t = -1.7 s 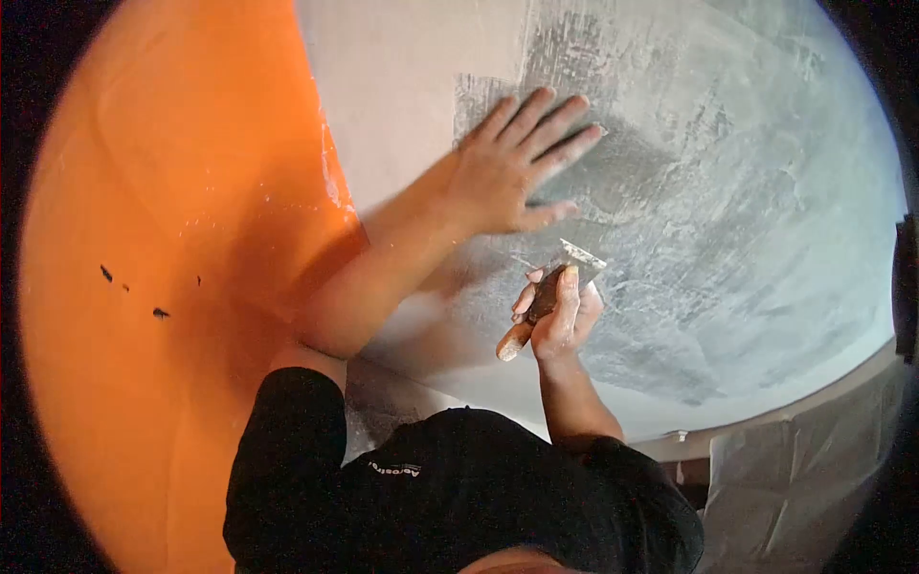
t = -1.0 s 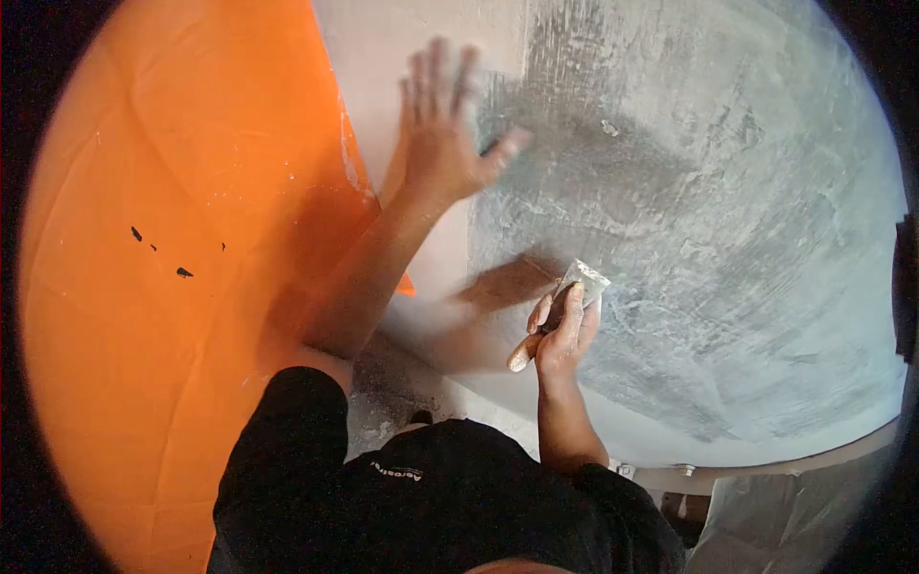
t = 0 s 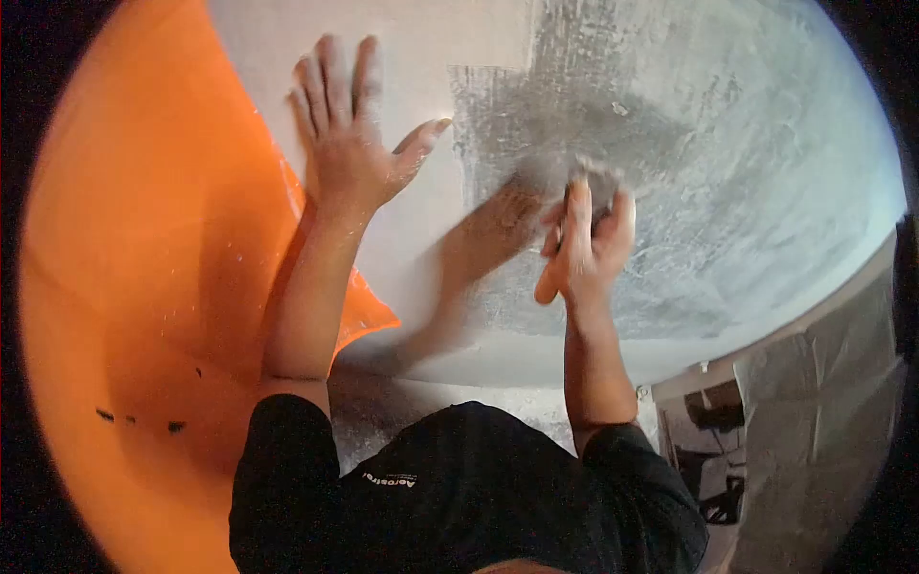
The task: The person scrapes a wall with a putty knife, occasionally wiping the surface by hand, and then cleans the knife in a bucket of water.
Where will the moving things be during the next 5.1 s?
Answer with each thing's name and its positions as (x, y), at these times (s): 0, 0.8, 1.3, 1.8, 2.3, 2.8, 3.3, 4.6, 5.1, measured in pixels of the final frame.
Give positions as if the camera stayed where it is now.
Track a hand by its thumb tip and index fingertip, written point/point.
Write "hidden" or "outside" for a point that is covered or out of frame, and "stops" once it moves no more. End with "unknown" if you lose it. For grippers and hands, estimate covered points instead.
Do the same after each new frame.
putty knife with wooden handle: (570, 232) (544, 168) (542, 167) (546, 166) (540, 167) (537, 166) (534, 164) (538, 155) (542, 142)
left hand: (439, 122)/(373, 40) (534, 99)/(530, 109) (536, 88)/(526, 104) (533, 86)/(523, 103) (532, 86)/(521, 101) (531, 84)/(518, 101) (530, 83)/(515, 98) (534, 67)/(520, 81) (534, 55)/(520, 72)
right hand: (583, 183)/(581, 176) (549, 94)/(536, 128) (549, 89)/(546, 134) (545, 87)/(539, 124) (546, 90)/(535, 117) (547, 92)/(533, 111) (545, 89)/(531, 110) (553, 64)/(535, 97) (554, 63)/(541, 85)

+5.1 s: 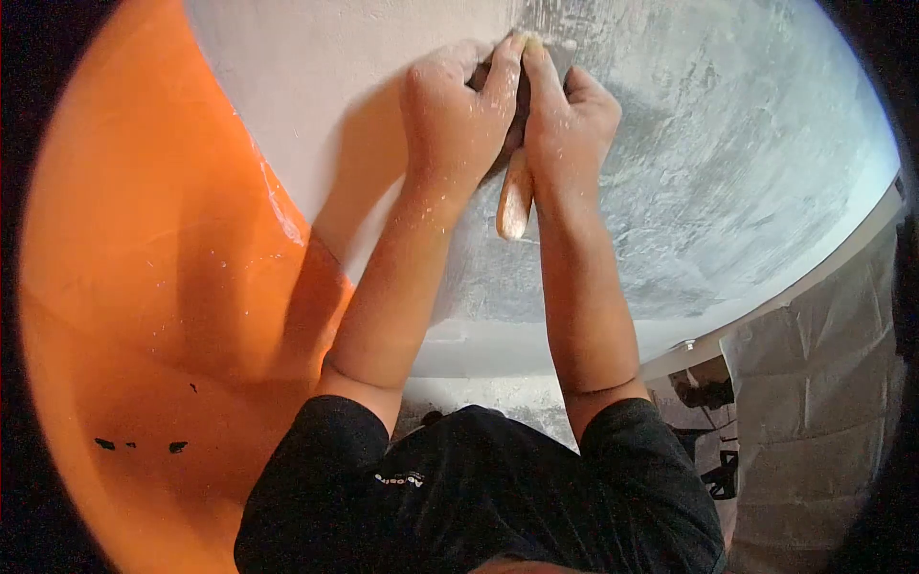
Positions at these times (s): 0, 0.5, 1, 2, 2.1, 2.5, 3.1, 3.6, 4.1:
putty knife with wooden handle: (524, 132) (522, 105) (525, 112) (539, 196) (533, 194) (532, 153) (528, 161) (526, 155) (529, 149)
left hand: (516, 48)/(501, 64) (520, 18)/(500, 28) (525, 22)/(499, 24) (492, 140)/(490, 163) (497, 130)/(491, 150) (518, 87)/(513, 95) (513, 91)/(512, 98) (514, 83)/(508, 99) (516, 67)/(506, 93)
right hand: (535, 55)/(522, 76) (553, 12)/(517, 35) (536, 25)/(522, 46) (550, 121)/(531, 149) (542, 120)/(523, 149) (535, 73)/(524, 107) (530, 84)/(519, 117) (529, 77)/(520, 114) (533, 66)/(515, 96)

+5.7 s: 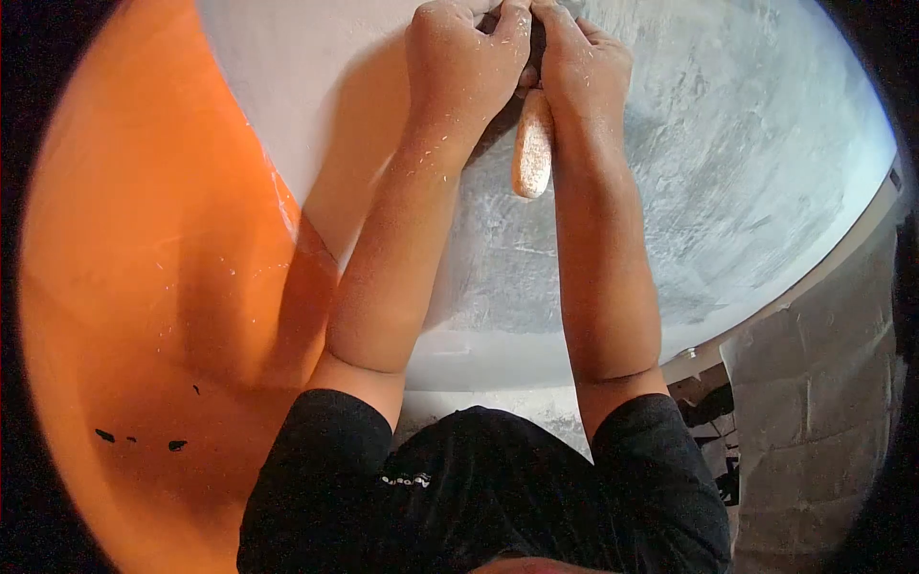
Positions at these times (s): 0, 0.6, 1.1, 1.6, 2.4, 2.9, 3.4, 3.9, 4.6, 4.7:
putty knife with wooden handle: (538, 75) (591, 169) (606, 266) (600, 294) (587, 306) (579, 307) (560, 305) (574, 297) (581, 308) (575, 312)
left hand: outside/(509, 11) (563, 84)/(537, 84) (625, 83)/outside (555, 121)/(518, 31) (574, 203)/(572, 111) (540, 208)/(532, 137) (564, 203)/(552, 129) (606, 179)/(616, 114) (568, 224)/(541, 182) (562, 242)/(548, 202)
right hand: outside/(517, 9) (615, 63)/(586, 104) (627, 210)/(605, 234) (613, 247)/(595, 266) (589, 264)/(575, 284) (579, 262)/(567, 282) (554, 267)/(544, 285) (569, 265)/(561, 277) (579, 275)/(570, 286) (573, 280)/(565, 290)

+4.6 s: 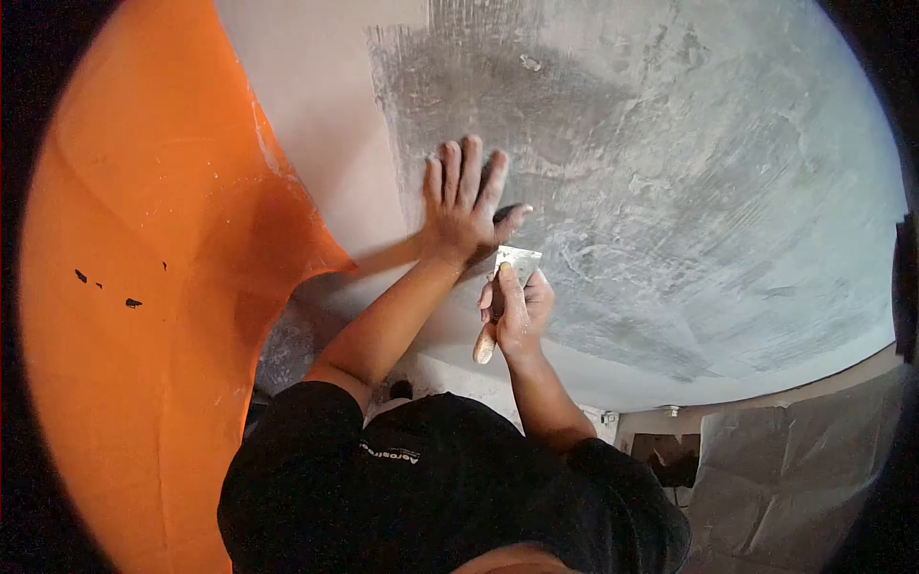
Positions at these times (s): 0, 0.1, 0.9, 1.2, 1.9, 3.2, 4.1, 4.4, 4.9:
putty knife with wooden handle: (500, 304) (494, 306) (517, 315) (495, 290) (401, 247) (366, 166) (365, 178) stops
left hand: (523, 208)/(492, 151) (519, 229)/(502, 177) (538, 180)/(499, 87) (457, 185)/(424, 104) (390, 209)/(351, 155) (360, 126)/(339, 77) unknown
right hand: (508, 266)/(498, 276) (502, 270)/(493, 279) (527, 278)/(512, 290) (523, 256)/(508, 262) (414, 206)/(411, 218) (378, 119)/(376, 138) (377, 132)/(373, 148) (377, 130)/(373, 143) (378, 129)/(373, 155)

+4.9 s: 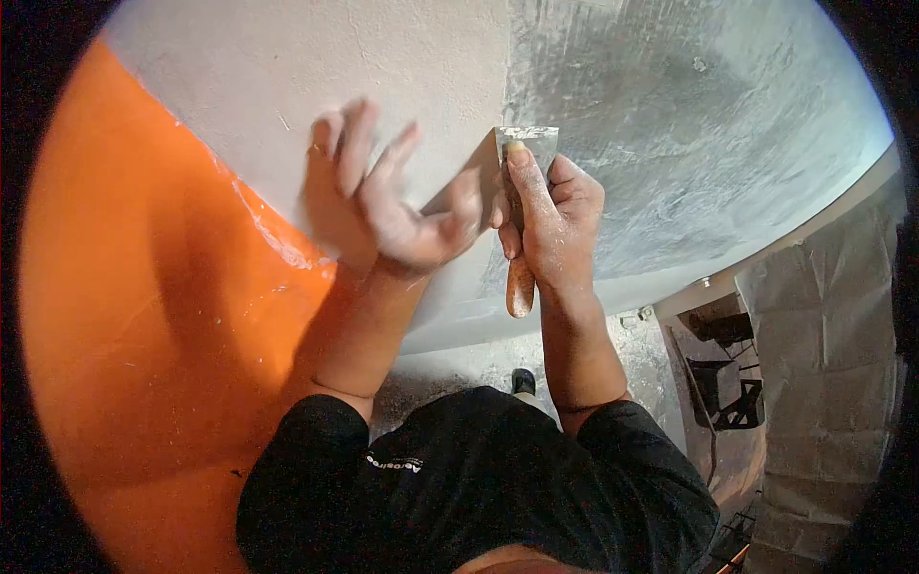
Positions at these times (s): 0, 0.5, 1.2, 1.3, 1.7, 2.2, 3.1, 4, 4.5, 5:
putty knife with wooden handle: (523, 221) (518, 218) (519, 228) (517, 227) (513, 227) (514, 228) (506, 223) (516, 214) (517, 253) (528, 244)
left hand: (478, 169)/(399, 108) (497, 167)/(505, 186) (492, 165)/(503, 181) (492, 165)/(503, 183) (481, 159)/(494, 187) (482, 156)/(496, 180) (484, 141)/(492, 152) (489, 119)/(490, 172) (497, 168)/(491, 199) (503, 180)/(496, 190)
right hand: (511, 151)/(509, 187) (513, 144)/(508, 179) (513, 157)/(506, 189) (510, 155)/(506, 190) (503, 150)/(499, 188) (501, 150)/(511, 198) (500, 139)/(493, 175) (511, 118)/(491, 146) (515, 159)/(502, 193) (526, 201)/(499, 218)

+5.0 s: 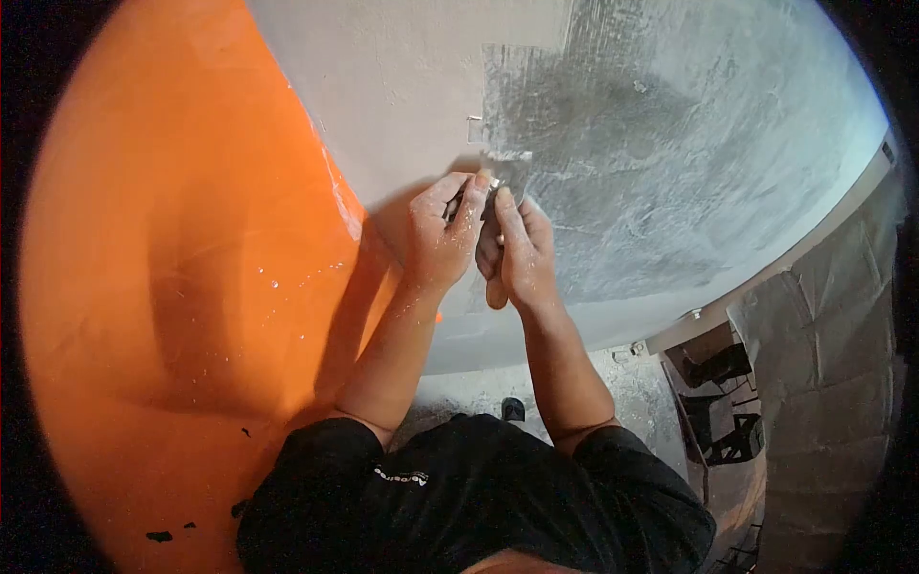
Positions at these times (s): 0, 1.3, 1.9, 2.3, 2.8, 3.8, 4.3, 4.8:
putty knife with wooden handle: (500, 230) (490, 206) (491, 205) (492, 203) (491, 200) (543, 263) (594, 268) (517, 239)
left hand: (481, 178)/(477, 188) (479, 145)/(476, 167) (486, 143)/(481, 159) (484, 143)/(480, 158) (482, 139)/(479, 160) (482, 193)/(432, 140) (526, 247)/(551, 174) (488, 180)/(494, 193)
right hand: (499, 197)/(480, 211) (494, 164)/(474, 181) (495, 160)/(477, 180) (497, 159)/(477, 180) (495, 157)/(476, 178) (519, 266)/(536, 265) (593, 248)/(590, 231) (516, 187)/(510, 205)

